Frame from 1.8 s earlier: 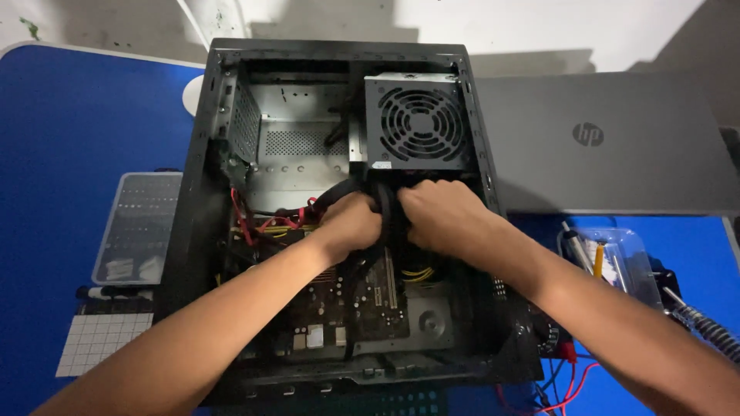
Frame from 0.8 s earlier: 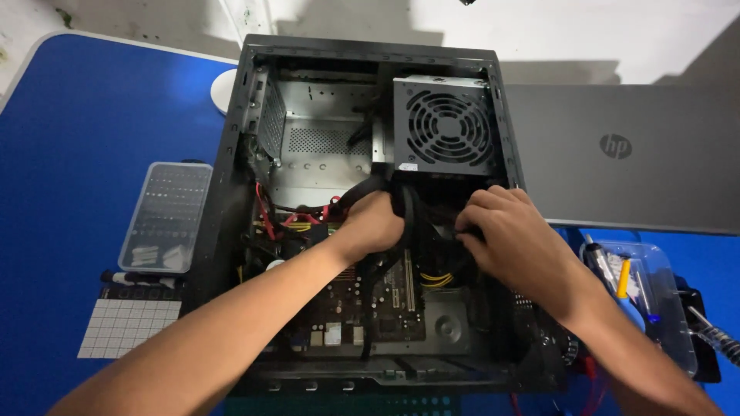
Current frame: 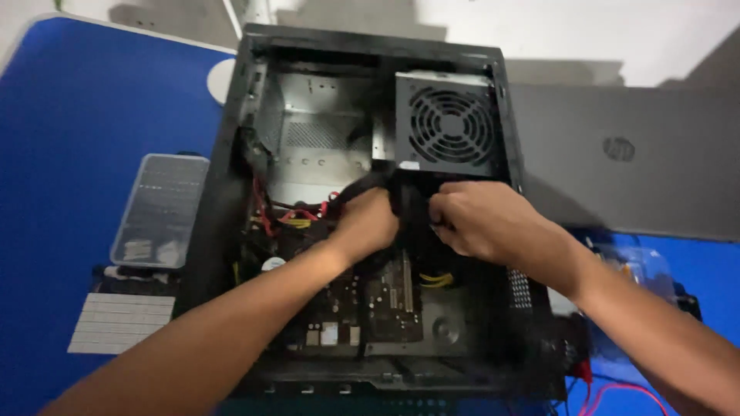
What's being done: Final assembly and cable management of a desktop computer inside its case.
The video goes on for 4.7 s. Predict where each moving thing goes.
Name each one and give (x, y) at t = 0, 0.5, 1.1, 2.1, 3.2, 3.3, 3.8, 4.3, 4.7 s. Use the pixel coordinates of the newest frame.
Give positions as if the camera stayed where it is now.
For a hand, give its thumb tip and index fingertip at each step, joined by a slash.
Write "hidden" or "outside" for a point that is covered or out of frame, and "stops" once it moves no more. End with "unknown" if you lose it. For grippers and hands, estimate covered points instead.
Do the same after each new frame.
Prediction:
left hand: (395, 217)/(386, 213) (397, 216)/(390, 216) (394, 221)/(383, 216) (396, 229)/(387, 218) (395, 220)/(387, 227) (395, 218)/(382, 221) (398, 222)/(391, 218) (396, 225)/(390, 222) (402, 232)/(388, 227)
right hand: (439, 235)/(443, 224) (432, 219)/(434, 217) stops

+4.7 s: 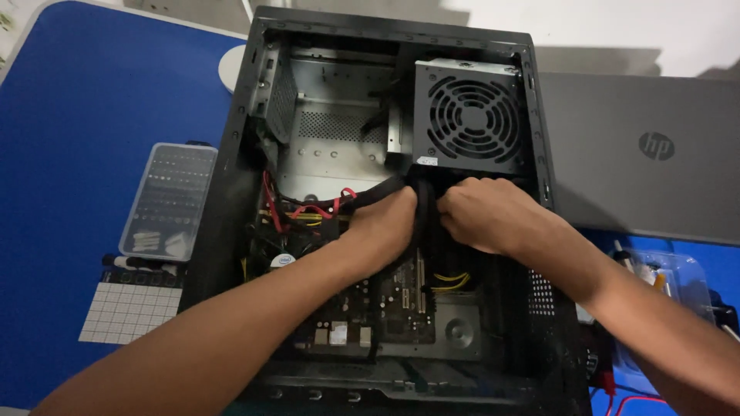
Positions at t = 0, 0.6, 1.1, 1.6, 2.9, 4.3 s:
bundle of black power supply cables: (425, 208) (425, 209) (425, 210) (424, 212) (441, 239) (437, 233)
left hand: (415, 229)/(400, 224) (407, 241)/(405, 230) (415, 222)/(403, 225) (411, 250)/(395, 229) (417, 280)/(410, 278) (408, 257)/(404, 263)
right hand: (445, 215)/(463, 227) (444, 221)/(467, 239) (444, 219)/(460, 224) (447, 220)/(459, 225) (447, 309)/(447, 308) (449, 284)/(450, 283)

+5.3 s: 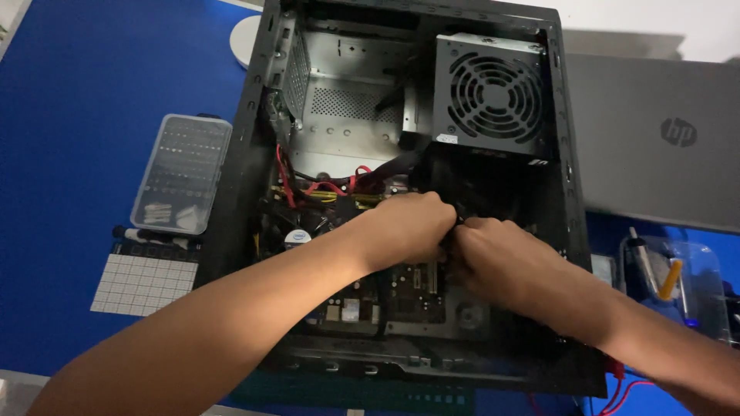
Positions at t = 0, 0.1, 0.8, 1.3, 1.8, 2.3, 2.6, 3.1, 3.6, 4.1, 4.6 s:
bundle of black power supply cables: (457, 215) (459, 213) (458, 215) (455, 212) (458, 210) (476, 220) (471, 214) (469, 206) (457, 198) stops
left hand: (440, 253)/(437, 235) (438, 254)/(435, 239) (435, 244)/(434, 241) (429, 244)/(431, 245) (443, 258)/(434, 243) (445, 263)/(446, 251) (437, 260)/(438, 242) (420, 231)/(427, 232) (419, 230)/(417, 228) (408, 215)/(405, 218) (421, 215)/(418, 223)
right hand: (462, 268)/(469, 260) (465, 267)/(469, 262) (457, 272)/(463, 260) (447, 253)/(456, 251) (453, 239)/(461, 239) (507, 264)/(519, 266) (508, 255)/(510, 268) (513, 195)/(522, 204) (500, 204)/(496, 199) (482, 223)/(481, 222) (469, 224)/(467, 224)

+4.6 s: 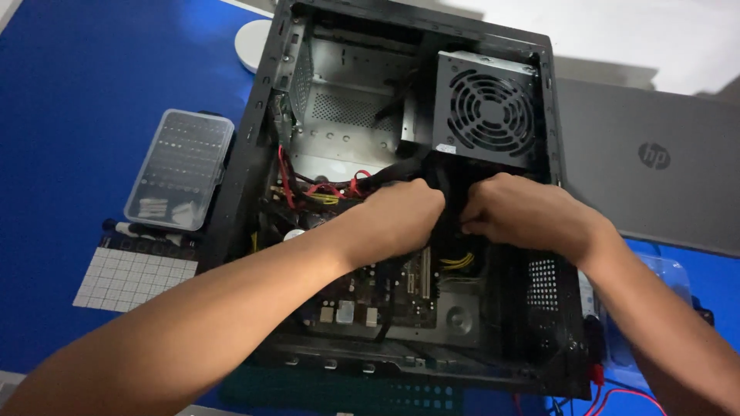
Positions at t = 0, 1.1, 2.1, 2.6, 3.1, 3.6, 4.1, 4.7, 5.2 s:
bundle of black power supply cables: (452, 205) (458, 203) (476, 199) (474, 205) (475, 213) stops
left hand: (419, 219)/(415, 227) (418, 213)/(417, 220) (494, 232)/(473, 224) (486, 239)/(464, 241) (458, 237)/(448, 250) (467, 232)/(467, 243) (475, 227)/(471, 241) (472, 219)/(471, 240) (459, 221)/(452, 231)
right hand: (465, 229)/(463, 229) (483, 213)/(488, 215) (507, 215)/(504, 223) (508, 223)/(508, 235) (507, 219)/(514, 231) (507, 217)/(495, 179) (496, 221)/(489, 185) (494, 212)/(488, 189) (487, 220)/(483, 212)

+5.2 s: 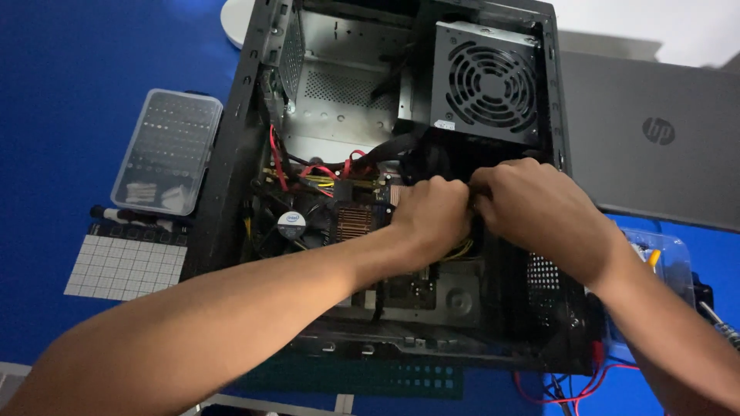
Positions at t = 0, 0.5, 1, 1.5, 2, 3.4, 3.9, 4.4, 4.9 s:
bundle of black power supply cables: (468, 192) (465, 188) (456, 192) (448, 195) (446, 188) (439, 183) (446, 187) (443, 187) (452, 198)
left hand: (454, 202)/(447, 213) (446, 201)/(438, 205) (439, 200)/(432, 205) (418, 219)/(412, 229) (412, 191)/(415, 208) (428, 201)/(421, 204) (420, 194)/(420, 203) (429, 211)/(421, 207) (420, 198)/(421, 201)
right hand: (483, 200)/(478, 192) (470, 197)/(469, 203) (459, 209)/(465, 207) (469, 210)/(483, 196) (463, 195)/(467, 191) (455, 195)/(465, 190) (469, 197)/(468, 189) (464, 200)/(465, 190) (476, 272)/(448, 255)

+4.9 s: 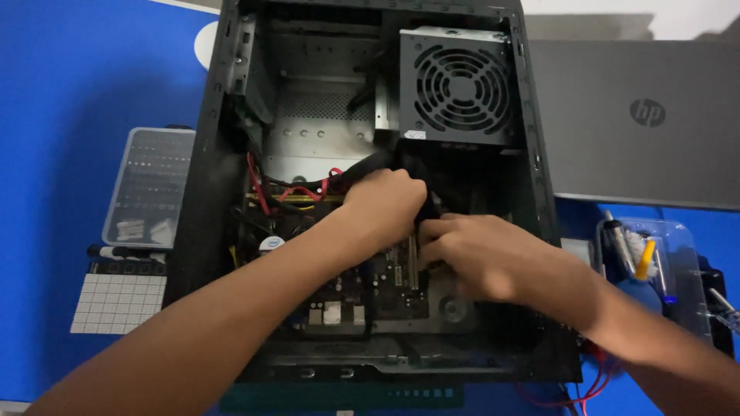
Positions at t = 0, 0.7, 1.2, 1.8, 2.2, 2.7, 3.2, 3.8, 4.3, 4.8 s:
bundle of black power supply cables: (430, 206) (435, 213) (434, 209) (434, 216) (434, 220) (435, 216) (434, 216) (434, 217) (433, 214) (436, 208)
left hand: (401, 207)/(403, 210) (408, 217)/(403, 220) (405, 226)/(410, 220) (419, 272)/(406, 260) (425, 283)/(407, 257) (421, 279)/(406, 254) (419, 273)/(408, 250) (414, 277)/(394, 257) (403, 258)/(395, 256) (405, 230)/(403, 235)
right hand: (456, 281)/(429, 264) (425, 295)/(437, 292) (433, 286)/(433, 280) (436, 279)/(443, 271) (441, 275)/(448, 277) (440, 279)/(434, 279) (423, 282)/(440, 274) (435, 278)/(436, 277) (433, 275)/(433, 274) (442, 279)/(431, 278)

